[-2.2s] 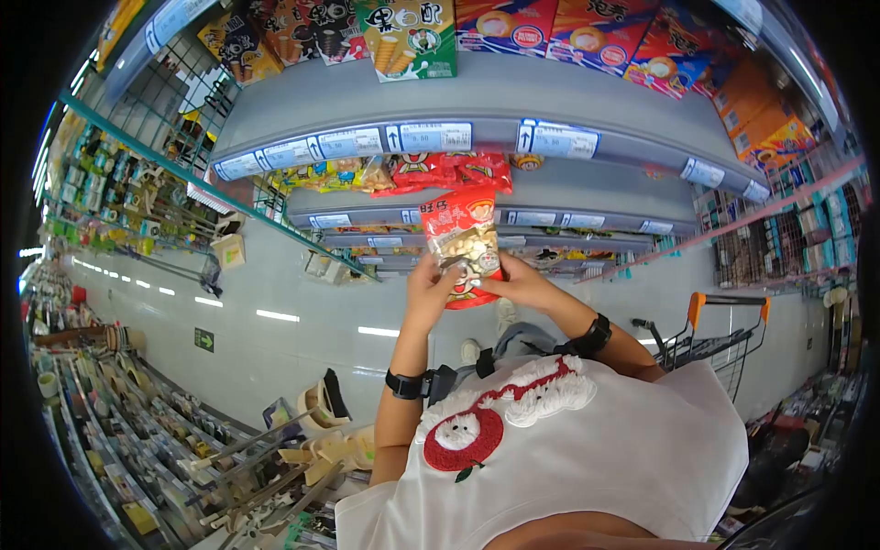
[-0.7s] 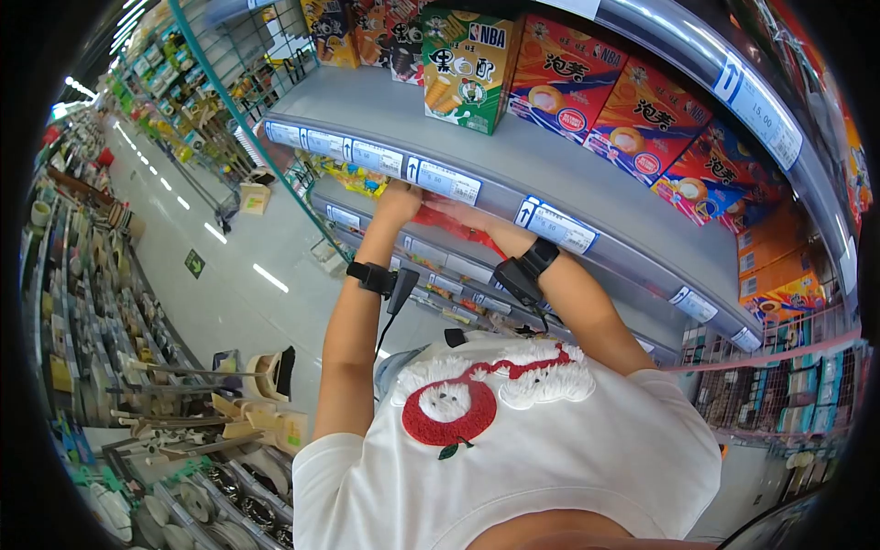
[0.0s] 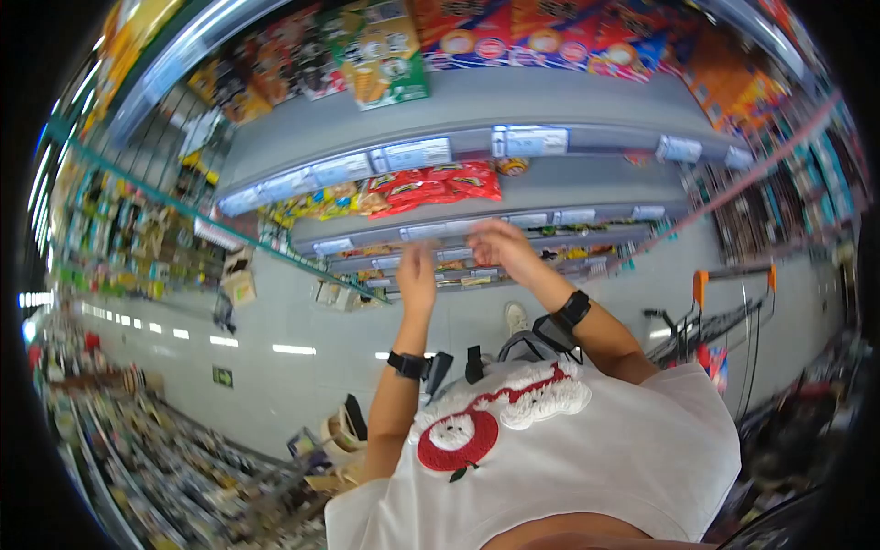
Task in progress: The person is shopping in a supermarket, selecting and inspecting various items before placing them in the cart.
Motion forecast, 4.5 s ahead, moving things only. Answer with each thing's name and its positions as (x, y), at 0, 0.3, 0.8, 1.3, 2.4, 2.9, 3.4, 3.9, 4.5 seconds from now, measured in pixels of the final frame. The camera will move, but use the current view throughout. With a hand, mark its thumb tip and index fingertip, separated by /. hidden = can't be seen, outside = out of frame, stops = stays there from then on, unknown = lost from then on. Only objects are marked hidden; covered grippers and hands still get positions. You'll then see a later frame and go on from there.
orange-capped snack bottle: hidden hidden (675, 405) (675, 405) (670, 400) (678, 406) (698, 408) (718, 436) (691, 451)
left hand: (427, 253)/(423, 244) (444, 363)/(444, 355) (530, 340)/(531, 344) (670, 446)/(667, 450) (671, 387)/(661, 393) (680, 395)/(673, 400) (708, 402)/(698, 412) (717, 420)/(714, 431) (686, 441)/(695, 414)
right hand: (483, 235)/(472, 229) (555, 341)/(550, 342) (605, 415)/(598, 416) (684, 475)/(681, 469) (683, 427)/(680, 431) (688, 415)/(677, 423) (711, 421)/(699, 431) (731, 444)/(738, 450) (679, 478)/(706, 452)

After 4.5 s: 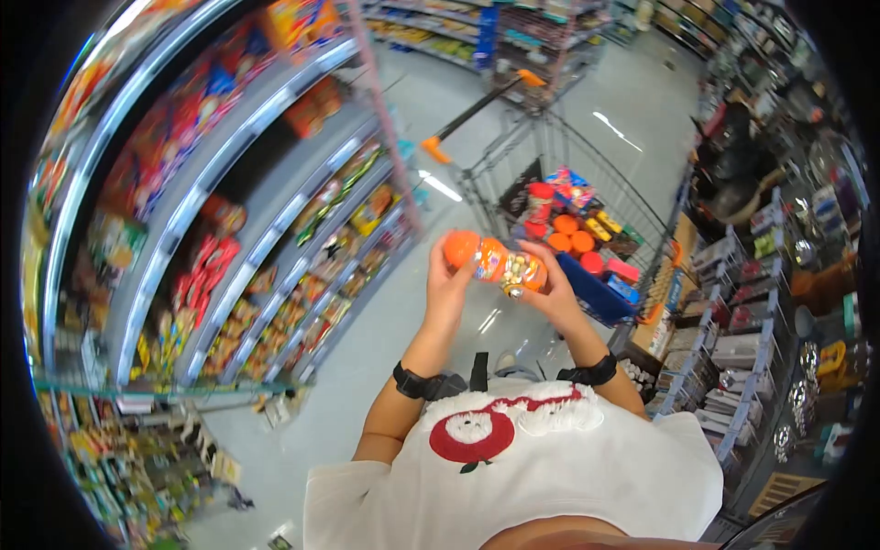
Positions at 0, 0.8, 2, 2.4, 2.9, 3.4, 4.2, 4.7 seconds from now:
orange-capped snack bottle: (495, 263) (216, 313) (222, 251) (231, 244) (236, 243) (239, 245) (241, 248) (252, 242)
left hand: (471, 261)/(455, 233) (213, 313)/(215, 289) (218, 265)/(225, 226) (230, 261)/(242, 234) (235, 257)/(254, 232) (233, 257)/(258, 231) (234, 261)/(261, 233) (253, 248)/(262, 231)
right hand: (515, 295)/(521, 247) (261, 337)/(231, 290) (267, 283)/(246, 222) (271, 273)/(246, 221) (271, 270)/(244, 227) (275, 273)/(245, 233) (277, 279)/(247, 239) (289, 269)/(268, 220)

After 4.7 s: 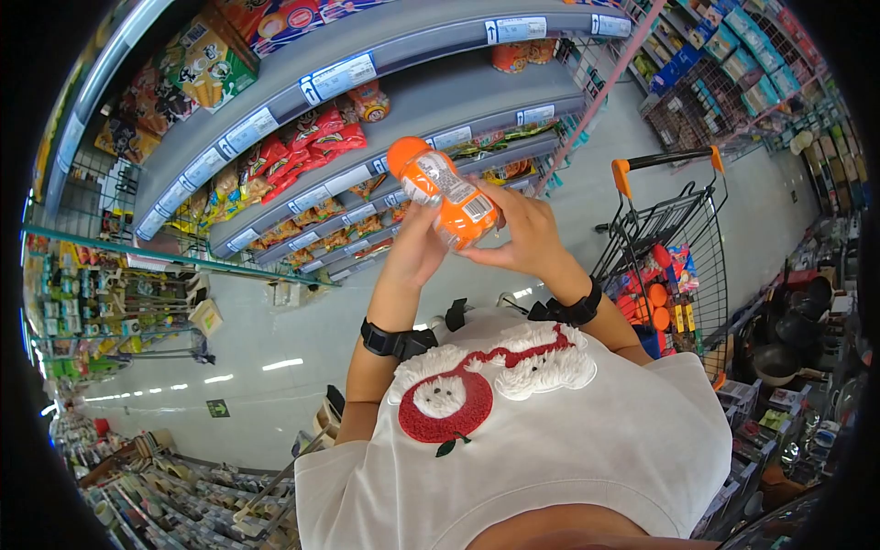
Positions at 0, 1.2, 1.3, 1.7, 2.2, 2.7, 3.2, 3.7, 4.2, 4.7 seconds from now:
orange-capped snack bottle: (443, 192) (444, 203) (445, 204) (475, 202) (532, 205) (490, 149) (400, 109) hidden hidden hidden
left hand: (435, 197)/(446, 173) (445, 204)/(423, 175) (449, 206)/(427, 177) (477, 210)/(470, 182) (548, 225)/(523, 192) (471, 166)/(440, 126) (377, 101)/(370, 92) unknown
right hand: (467, 248)/(483, 182) (473, 252)/(470, 200) (471, 254)/(469, 206) (509, 225)/(480, 222) (531, 250)/(520, 215) (476, 177)/(473, 145) (391, 120)/(394, 97) (392, 116)/(399, 93) (397, 111)/(404, 96) (401, 107)/(407, 91)

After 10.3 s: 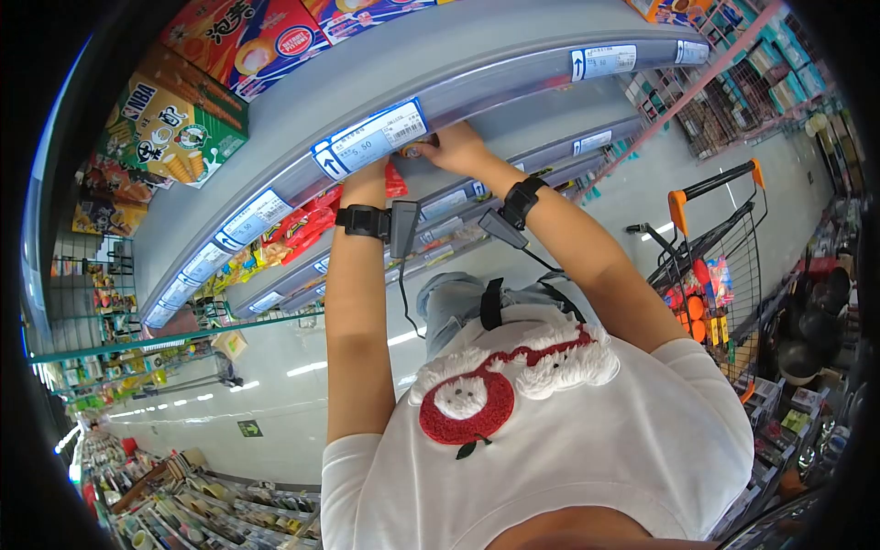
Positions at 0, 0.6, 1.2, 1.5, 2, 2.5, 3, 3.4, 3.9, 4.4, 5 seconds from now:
orange-capped snack bottle: (415, 147) (423, 148) (406, 130) stops
blue cream puff box: hidden hidden (698, 393) (698, 393) (698, 393) (698, 393) (697, 391) (701, 396) (729, 408) (690, 447) (581, 507)
left hand: (383, 120)/(373, 105) (385, 128)/(374, 114) (465, 136)/(431, 106) (608, 247)/(615, 216) (692, 367)/(694, 369) (720, 372)/(711, 381) (704, 380)/(695, 382) (699, 388)/(695, 387) (730, 419)/(742, 397) (692, 467)/(717, 456) (578, 536)/(546, 540)
right hand: (417, 150)/(421, 123) (418, 152)/(422, 125) (483, 159)/(484, 131) (625, 257)/(626, 246) (694, 384)/(699, 379) (721, 410)/(723, 409) (705, 395)/(702, 403) (712, 402)/(709, 402) (727, 411)/(727, 408) (721, 437)/(724, 424) (602, 494)/(600, 462)

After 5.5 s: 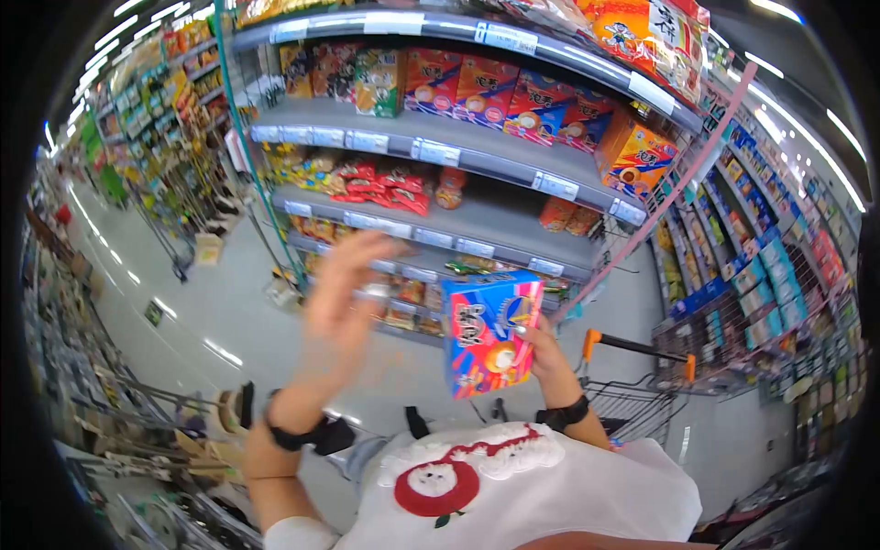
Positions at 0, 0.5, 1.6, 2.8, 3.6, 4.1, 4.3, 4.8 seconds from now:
blue cream puff box: (491, 334) (438, 352) (424, 385) (407, 359) (463, 378) (423, 348) (409, 337) (413, 325)
left hand: (382, 302)/(385, 253) (181, 523)/(143, 444) (213, 499)/(175, 443) outside/(502, 527) (551, 362)/(535, 276) (562, 353)/(540, 227) (539, 360)/(506, 213) (448, 374)/(396, 144)
right hand: (515, 331)/(506, 306) (451, 337)/(435, 319) (449, 381)/(429, 352) (437, 372)/(420, 344) (431, 379)/(415, 351) (434, 360)/(419, 334) (432, 350)/(422, 323) (437, 327)/(431, 299)

